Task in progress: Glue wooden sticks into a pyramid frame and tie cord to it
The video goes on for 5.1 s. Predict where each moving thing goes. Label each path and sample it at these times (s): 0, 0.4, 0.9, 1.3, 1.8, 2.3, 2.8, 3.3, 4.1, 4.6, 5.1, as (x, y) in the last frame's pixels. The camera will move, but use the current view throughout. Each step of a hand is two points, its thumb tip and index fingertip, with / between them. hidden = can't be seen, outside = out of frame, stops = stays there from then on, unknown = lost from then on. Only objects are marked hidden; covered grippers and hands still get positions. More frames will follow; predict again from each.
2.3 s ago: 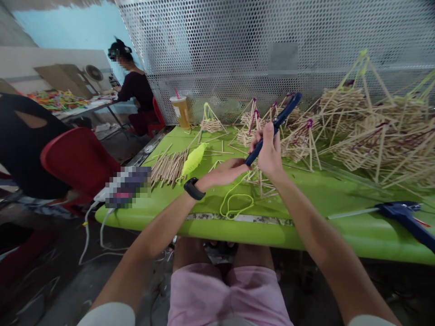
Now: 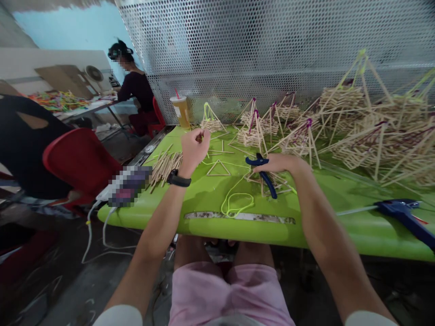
neon yellow cord: (237, 203) (237, 203) (238, 200) (222, 155) (210, 139) (239, 161) (236, 159) (222, 155) (228, 156) (234, 162) (235, 167)
left hand: (211, 128)/(201, 144) (214, 127)/(202, 144) (194, 111)/(190, 136) (115, 78)/(111, 55) (127, 94)/(133, 92) (246, 147)/(242, 153) (240, 155)/(237, 160) (223, 141)/(222, 148) (230, 139)/(224, 148) (242, 143)/(242, 152) (245, 146)/(245, 149)
right hand: (251, 170)/(264, 169) (252, 161)/(266, 165) (231, 172)/(231, 165) (231, 164)/(233, 171) (289, 109)/(288, 131) (236, 158)/(240, 165) (238, 156)/(250, 161) (276, 120)/(280, 135) (247, 142)/(248, 142) (241, 136)/(245, 150) (239, 146)/(244, 150)

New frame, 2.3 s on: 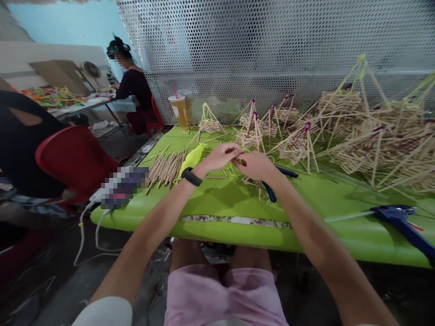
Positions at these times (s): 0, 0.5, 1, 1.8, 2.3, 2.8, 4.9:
neon yellow cord: (237, 163) (234, 161) (220, 157) (226, 158) (232, 164) (233, 169) (234, 178)
left hand: (244, 150)/(240, 155) (238, 158)/(235, 163) (222, 142)/(220, 149) (228, 141)/(222, 149) (240, 146)/(240, 155) (243, 149)/(243, 152) (246, 161)/(247, 165)
right hand: (234, 160)/(238, 167) (236, 158)/(248, 164) (275, 123)/(279, 138) (246, 145)/(246, 144) (239, 139)/(243, 153) (237, 148)/(242, 152) (241, 153)/(238, 149)

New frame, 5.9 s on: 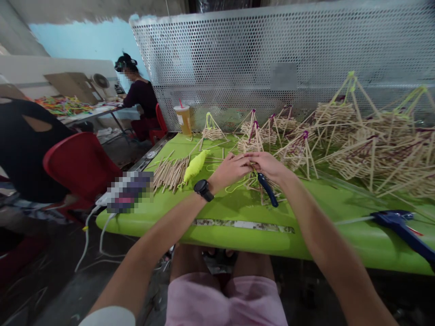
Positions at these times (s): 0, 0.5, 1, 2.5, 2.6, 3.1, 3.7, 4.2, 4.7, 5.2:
neon yellow cord: (236, 184) (236, 184) (233, 170) (236, 177) stops
left hand: (247, 171)/(251, 172) (248, 164)/(251, 168) (235, 144)/(232, 144) (245, 152)/(241, 156) (243, 149)/(240, 154) (245, 153)/(243, 156) (240, 150)/(240, 152) (240, 151)/(240, 150) (241, 150)/(242, 154) (245, 156)/(246, 156)

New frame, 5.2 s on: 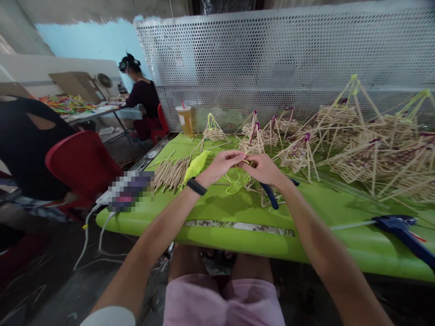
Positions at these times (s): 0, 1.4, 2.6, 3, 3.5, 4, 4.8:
neon yellow cord: (236, 179) (236, 178) (242, 165) (256, 139) (256, 131) (259, 138) (257, 135)
left hand: (246, 157)/(247, 158) (245, 155)/(245, 158) (244, 157)/(245, 161) (229, 141)/(228, 147) (207, 132)/(206, 140) (217, 145)/(213, 152) (200, 132)/(200, 137)
right hand: (239, 163)/(243, 172) (245, 151)/(241, 151) (261, 137)/(260, 143) (299, 123)/(292, 130) (314, 122)/(308, 131) (331, 125)/(325, 131) (331, 127)/(328, 128)

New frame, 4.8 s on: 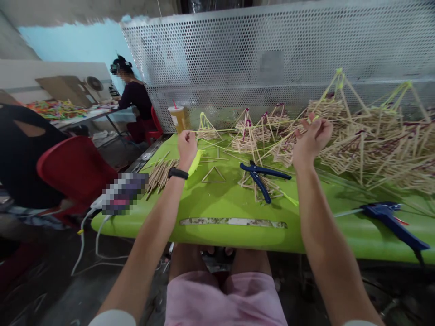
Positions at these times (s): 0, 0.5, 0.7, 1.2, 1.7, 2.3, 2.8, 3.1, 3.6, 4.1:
neon yellow cord: (248, 132) (242, 129) (239, 130) (236, 131) (240, 131) (236, 156) (218, 167) (220, 164) (209, 186) (211, 192)
left hand: (193, 131)/(193, 137) (163, 125)/(165, 133) (154, 122)/(165, 132) (156, 133)/(155, 137) (173, 136)/(171, 137) (226, 141)/(233, 161) (228, 151)/(224, 157) (218, 147)/(215, 150) (211, 146)/(208, 149) (212, 146)/(203, 150)
right hand: (318, 121)/(315, 122) (331, 125)/(324, 128) (328, 126)/(321, 130) (320, 123)/(314, 126) (325, 119)/(315, 123) (238, 146)/(234, 147) (217, 169)/(216, 170) (203, 191)/(203, 194) (224, 251)/(225, 254) (252, 178)/(260, 172)

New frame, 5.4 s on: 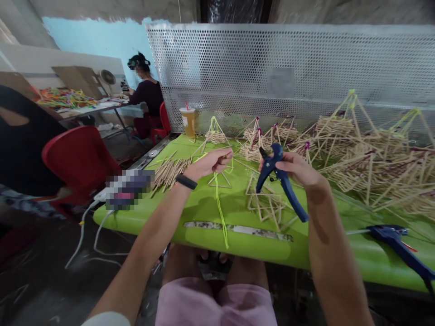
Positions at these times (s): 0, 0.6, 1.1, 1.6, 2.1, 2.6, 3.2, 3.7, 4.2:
blue-handled cutter: (273, 169) (242, 172) (237, 169) (238, 173) (238, 171) (245, 165) (264, 153) (260, 160) (253, 164)
neon yellow cord: (219, 195) (218, 195) (219, 198) (220, 199) (222, 198) (224, 195) (216, 182) (214, 181) (209, 184)
left hand: (233, 150)/(225, 159) (227, 147)/(216, 154) (226, 148)/(214, 153) (226, 148)/(215, 154) (229, 151)/(216, 157) (228, 152)/(214, 156) (215, 134)/(202, 144) (214, 141)/(202, 147) (213, 149)/(211, 153)
right hand: (270, 164)/(262, 166) (241, 158)/(230, 171) (239, 158)/(227, 166) (239, 160)/(228, 171) (238, 159)/(228, 173) (245, 152)/(234, 162) (274, 138)/(260, 147) (258, 142)/(256, 151) (243, 152)/(243, 162)

